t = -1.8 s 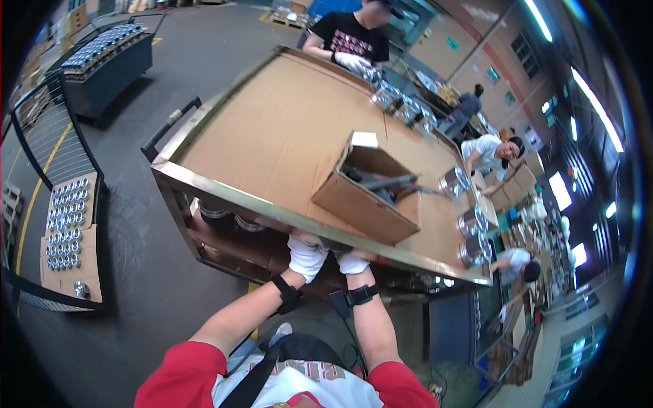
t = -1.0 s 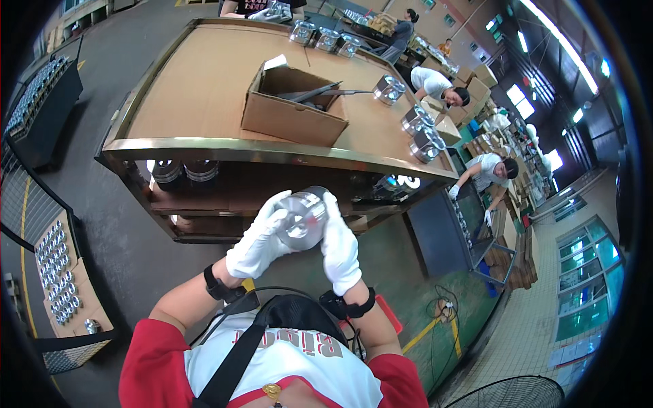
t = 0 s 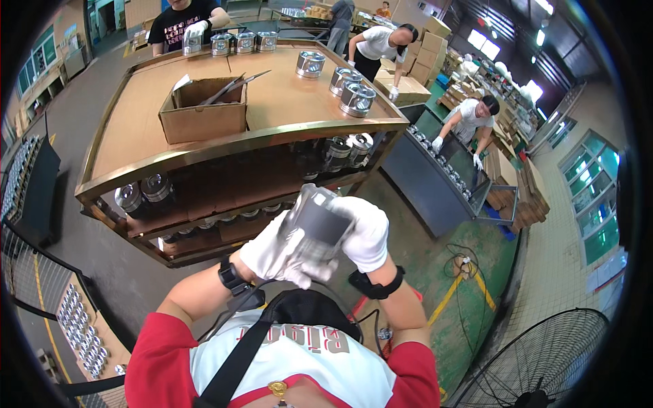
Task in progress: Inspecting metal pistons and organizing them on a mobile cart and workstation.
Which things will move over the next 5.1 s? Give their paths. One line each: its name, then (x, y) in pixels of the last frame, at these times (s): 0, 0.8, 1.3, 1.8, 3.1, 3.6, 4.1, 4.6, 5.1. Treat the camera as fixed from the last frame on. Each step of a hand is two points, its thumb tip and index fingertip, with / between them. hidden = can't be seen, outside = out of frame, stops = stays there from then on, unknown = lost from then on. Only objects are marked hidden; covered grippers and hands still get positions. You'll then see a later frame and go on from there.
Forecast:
metal piston: (314, 228) (335, 242) (330, 245) (317, 234) (301, 247) (302, 242) (298, 230) (288, 236) (282, 236)
left hand: (288, 201)/(335, 236) (305, 220)/(311, 210) (299, 268)/(314, 256) (291, 204)/(345, 224) (284, 221)/(319, 226) (272, 206)/(305, 212) (274, 203)/(298, 202) (257, 199)/(285, 203) (257, 203)/(291, 210)
right hand: (343, 215)/(329, 204) (354, 229)/(348, 217) (345, 232)/(340, 219) (336, 229)/(328, 209) (301, 286)/(334, 223) (308, 279)/(333, 217) (303, 259)/(318, 188) (291, 272)/(314, 209) (292, 271)/(318, 200)

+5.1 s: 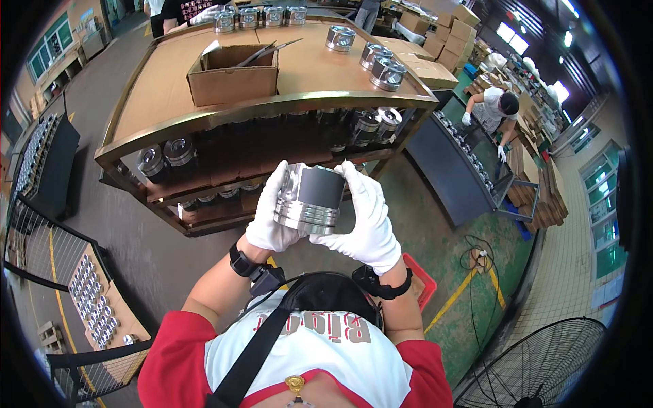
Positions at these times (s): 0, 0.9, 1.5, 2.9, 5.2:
metal piston: (309, 199) (311, 199) (265, 214) (347, 62) hidden
left hand: (286, 164)/(321, 173) (286, 176)/(323, 172) (242, 162)/(285, 168) (217, 172)/(199, 164) (160, 130)/(159, 113)
right hand: (316, 237)/(350, 162) (322, 222)/(322, 212) (289, 228)/(309, 163) (337, 63)/(341, 54) (216, 97)/(216, 92)

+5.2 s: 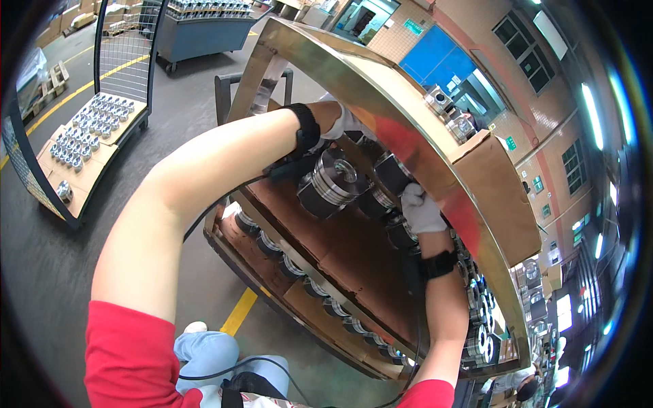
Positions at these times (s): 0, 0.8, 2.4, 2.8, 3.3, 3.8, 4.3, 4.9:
metal piston: (395, 172) (408, 169) (431, 340) (481, 68) (430, 122) (435, 113) (444, 109) (444, 109)
metal piston: (330, 185) (330, 185) (349, 186) (348, 184) (343, 191) (422, 28) (372, 85) hidden
left hand: (339, 132)/(364, 117) (336, 182)/(353, 172) (344, 210)/(349, 183) (344, 201)/(343, 201) (344, 227)/(345, 222) (360, 31)/(400, 0) (403, 82)/(395, 74) (285, 180)/(307, 140)
right hand: (402, 179)/(406, 176) (420, 178)/(413, 169) (426, 401)/(450, 333) (519, 66)/(488, 76) (450, 113)/(433, 116) (428, 108)/(434, 112) (474, 78)/(476, 71) (383, 198)/(402, 179)

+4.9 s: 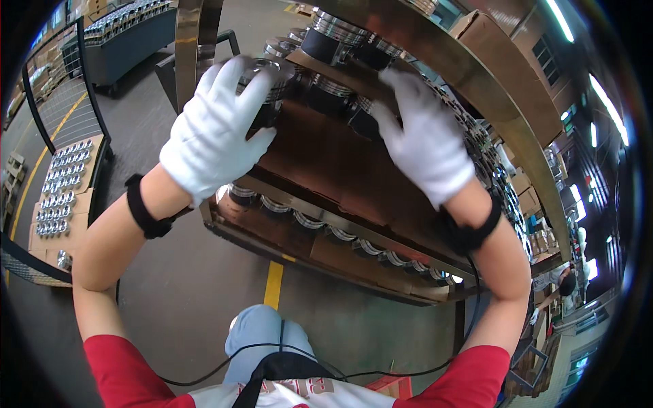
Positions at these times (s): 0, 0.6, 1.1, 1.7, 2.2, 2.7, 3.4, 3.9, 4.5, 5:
metal piston: (262, 90) (276, 90) (277, 110) hidden outside (335, 1) outside stops
metal piston: (332, 37) (333, 42) (340, 60) hidden outside (441, 25) stops
metal piston: hidden hidden hidden hidden hidden hidden hidden (277, 35) (325, 44) (350, 50)
small cardboard sheet: (342, 74) (342, 74) (342, 74) (342, 74) (342, 74) (342, 74) (342, 74) (342, 74) (360, 101) (372, 119)
left hand: (261, 124)/(270, 69) (292, 100)/(266, 62) (296, 138)/(272, 78) unknown
right hand: (376, 105)/(388, 80) (372, 24)/(360, 31) (371, 55)/(363, 60) (585, 67)/(524, 37) (490, 4)/(479, 5) (470, 16)/(471, 27) (484, 146)/(503, 107) (374, 87)/(383, 79) (358, 23)/(351, 27) (414, 66)/(407, 69)

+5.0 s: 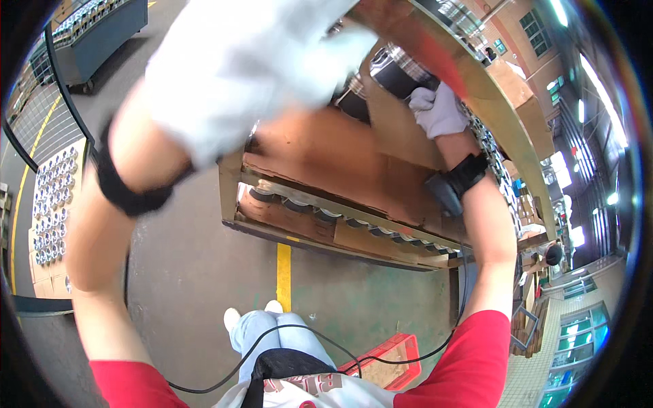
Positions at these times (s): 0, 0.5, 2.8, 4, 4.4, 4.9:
metal piston: (400, 69) (430, 152) outside hidden hidden hidden
small cardboard sheet: (400, 124) (393, 218) outside stops
left hand: (334, 30)/outside (383, 193)/(383, 165) outside/(501, 402) outside (530, 401)/(532, 369) (578, 329)/(547, 355)
right hand: (439, 70)/(432, 72) (427, 156)/(421, 158) outside (514, 406)/(520, 380) (540, 363)/(536, 349) (570, 364)/(568, 344)

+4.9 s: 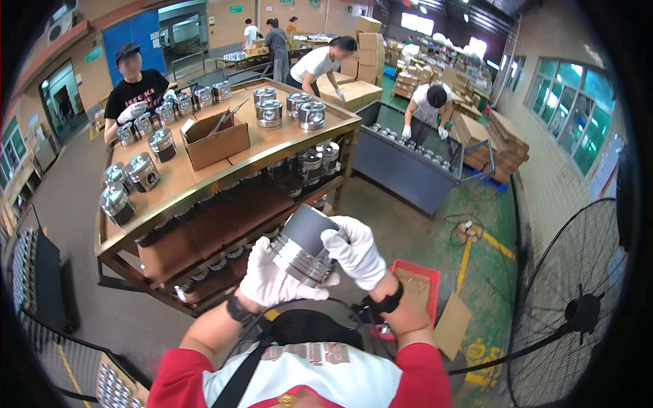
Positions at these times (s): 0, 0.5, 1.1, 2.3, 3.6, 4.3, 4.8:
metal piston: (307, 245) (266, 241) (247, 243) (144, 253) (207, 240) (219, 234) (217, 235)
flat metal file: hidden hidden hidden hidden (251, 262) (268, 258) (267, 261)
left hand: (255, 234)/(322, 239) (225, 252)/(273, 235) (206, 257)/(257, 230) (137, 288)/(143, 237) (185, 265)/(204, 232) (197, 258)/(215, 225) (196, 257)/(213, 223)
right hand: (324, 236)/(316, 223) (271, 277)/(297, 211) (323, 277)/(322, 242) (219, 111)/(219, 108) (291, 270)/(256, 250) (308, 264)/(278, 244) (306, 268)/(275, 248)

